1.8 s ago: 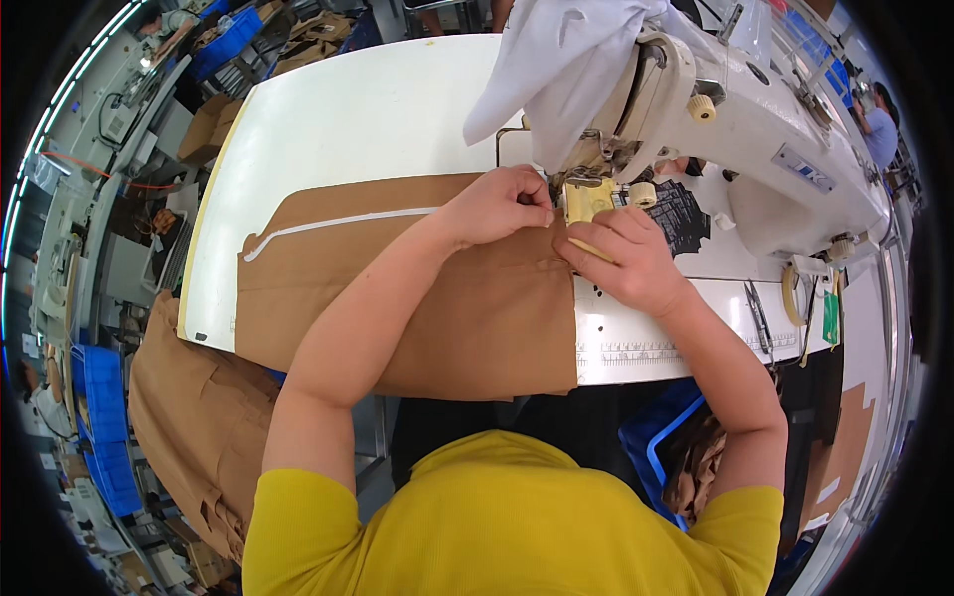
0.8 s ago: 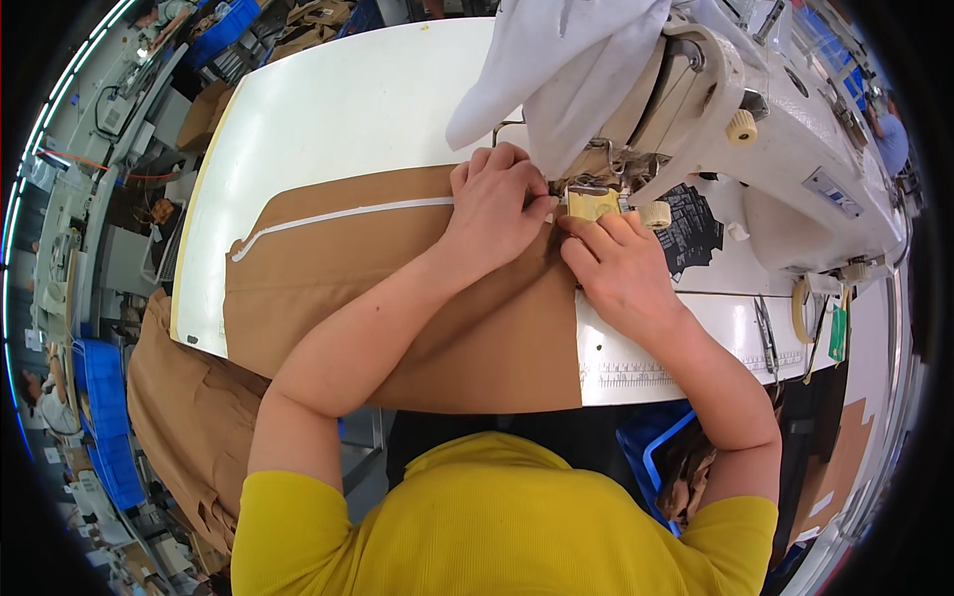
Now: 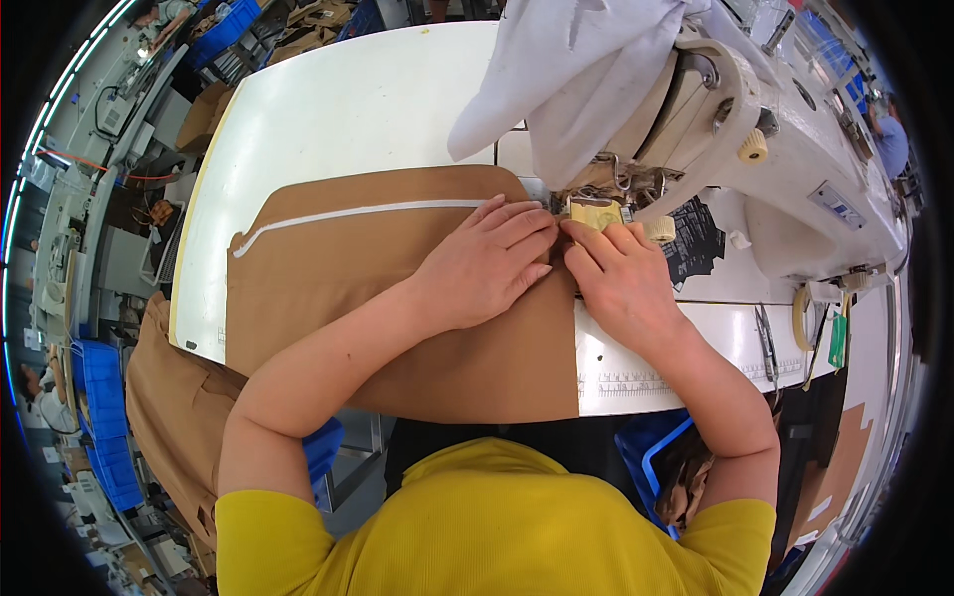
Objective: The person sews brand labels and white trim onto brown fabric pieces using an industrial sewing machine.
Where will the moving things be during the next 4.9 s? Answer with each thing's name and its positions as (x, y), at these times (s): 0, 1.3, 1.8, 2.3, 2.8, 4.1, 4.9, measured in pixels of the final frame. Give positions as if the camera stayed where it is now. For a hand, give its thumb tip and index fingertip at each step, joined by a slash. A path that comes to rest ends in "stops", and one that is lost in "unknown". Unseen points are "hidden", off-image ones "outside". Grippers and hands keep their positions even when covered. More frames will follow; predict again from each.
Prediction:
brown fabric piece with white trim: (405, 291) (405, 285) (408, 284) (409, 284) (408, 285) (407, 284) (426, 299)
left hand: (540, 270)/(550, 231) (545, 265)/(560, 226) (543, 262)/(559, 222) (546, 259)/(561, 217) (546, 266)/(561, 226) (545, 250)/(558, 214) (531, 291)/(553, 252)
right hand: (584, 271)/(584, 257) (599, 246)/(582, 221) (600, 240)/(583, 216) (653, 193)/(664, 189) (662, 183)/(667, 185) (584, 271)/(599, 271) (556, 419)/(568, 410)

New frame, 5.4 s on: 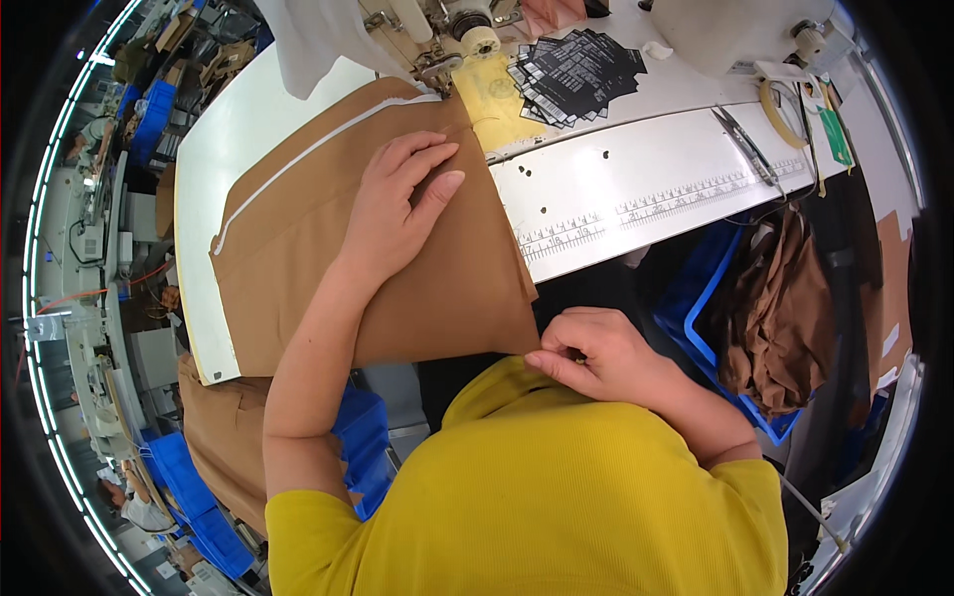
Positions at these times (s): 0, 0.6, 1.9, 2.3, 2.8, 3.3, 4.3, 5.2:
brown fabric piece with white trim: (365, 231) (346, 235) (362, 232) (362, 231) (361, 231) (349, 230) (342, 221) (346, 214)
left hand: (454, 180)/(452, 148) (426, 147)/(436, 131) (447, 132)/(444, 124) (446, 132)/(443, 126) (449, 135)/(446, 128) (460, 162)/(467, 143) (465, 151)/(470, 118) (456, 140)/(464, 108)
right hand: (532, 355)/(559, 353) (476, 258)/(490, 244) (493, 153)/(480, 140) (495, 154)/(481, 140) (503, 144)/(480, 126) (511, 139)/(483, 128) (506, 109)/(482, 101) (495, 103)/(471, 93)

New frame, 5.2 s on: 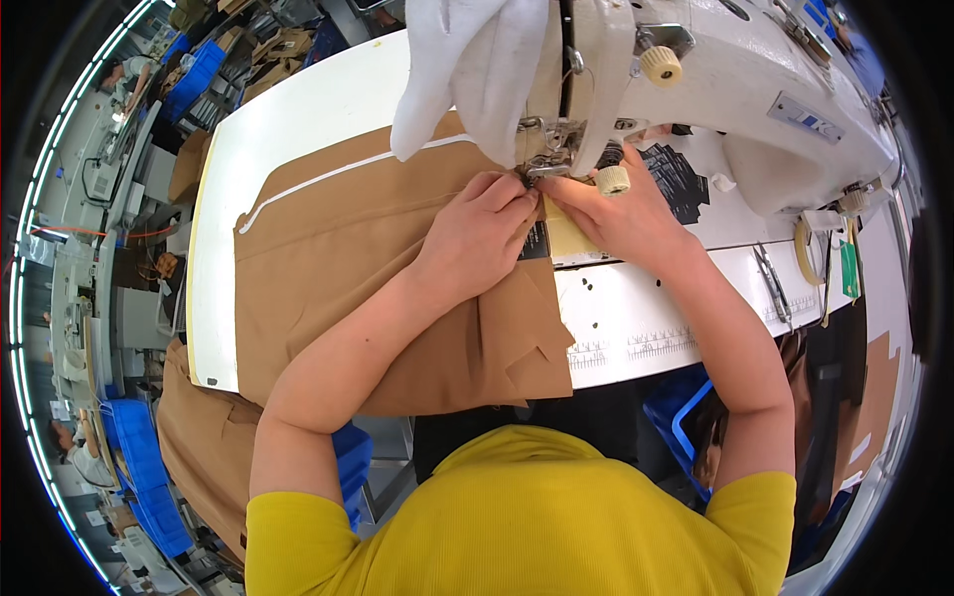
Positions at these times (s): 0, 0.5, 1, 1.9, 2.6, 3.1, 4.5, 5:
brown fabric piece with white trim: (395, 271) (403, 271) (416, 280) (390, 272) stops
left hand: (520, 226)/(536, 197) (521, 223)/(531, 205) (508, 194)/(508, 190) (514, 195)/(511, 186) (509, 190)/(507, 183) (518, 197)/(515, 189) (532, 219)/(525, 212) (519, 224)/(514, 223)
right hand: (567, 200)/(548, 184) (565, 213)/(555, 198) (548, 215)/(552, 205) (560, 213)/(551, 204) (558, 212)/(543, 195) (562, 206)/(552, 194) (564, 207)/(551, 191) (563, 234)/(560, 216)

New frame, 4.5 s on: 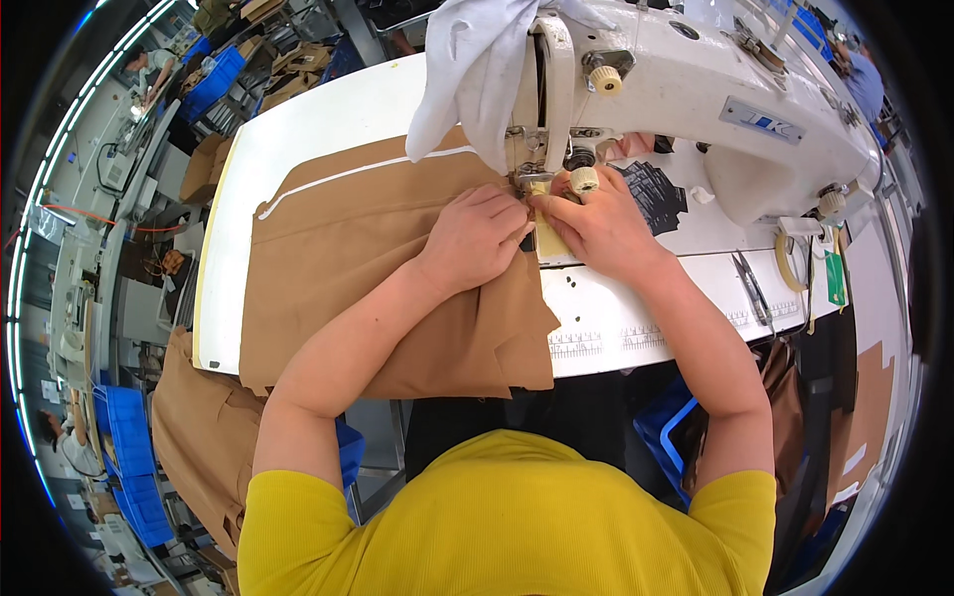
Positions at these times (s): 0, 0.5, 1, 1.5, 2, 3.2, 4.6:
brown fabric piece with white trim: (395, 268) (395, 267) (405, 273) (412, 280) (412, 283) (426, 290) (416, 282)
left hand: (524, 226)/(518, 220) (512, 231)/(508, 230) (513, 315)/(518, 272) (505, 377)/(527, 334) (515, 381)/(533, 368) (514, 397)/(532, 394) (516, 393)/(525, 391)
right hand: (553, 217)/(542, 202) (551, 240)/(549, 224) (509, 365)/(550, 368) (519, 375)/(499, 399) (529, 398)/(531, 398) (535, 409)/(525, 397) (555, 402)/(550, 384)

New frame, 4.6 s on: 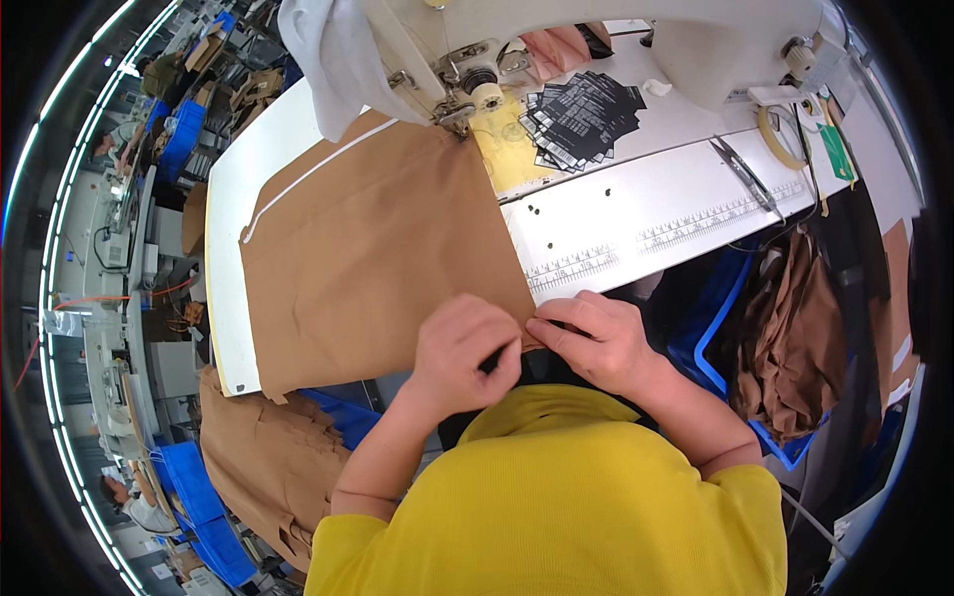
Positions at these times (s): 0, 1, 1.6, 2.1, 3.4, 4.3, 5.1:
brown fabric piece with white trim: (380, 250) (359, 254) (362, 246) (362, 230) (337, 190) (325, 173) (323, 168)
left hand: (510, 337)/(516, 332) (512, 314)/(516, 277) (503, 330)/(527, 302) (491, 281)/(511, 255) (474, 215)/(495, 195) (449, 159)/(461, 150) (414, 129)/(420, 118)
right hand: (554, 338)/(541, 320) (554, 335)/(539, 322) (523, 190)/(496, 166) (509, 179)/(489, 153) (524, 188)/(503, 176) (496, 171)/(490, 144) (530, 104)/(538, 100)

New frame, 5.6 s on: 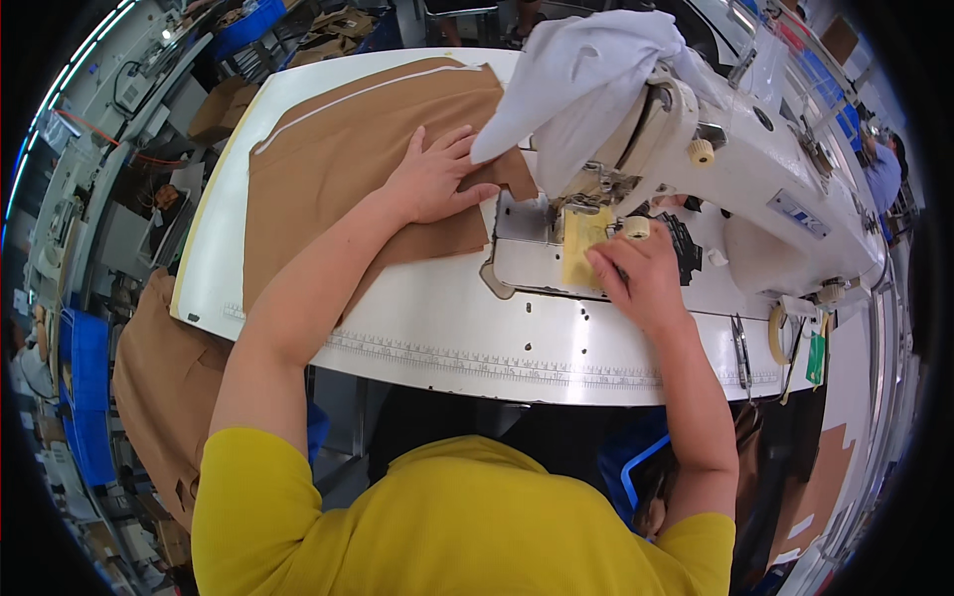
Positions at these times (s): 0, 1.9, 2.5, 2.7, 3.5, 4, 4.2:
brown fabric piece with white trim: (365, 171) (338, 256) (365, 265) (372, 276) (388, 276) stops
left hand: (496, 194)/(499, 150) (480, 208)/(479, 184) (529, 229)/(523, 207) (539, 238)/(531, 217) (552, 236)/(549, 227) (552, 241)/(544, 234) (554, 244)/(546, 236)
right hand: (601, 253)/(607, 252) (507, 336)/(506, 309) (546, 234)/(529, 240) (552, 235)/(533, 239) (565, 240)/(554, 236) stops

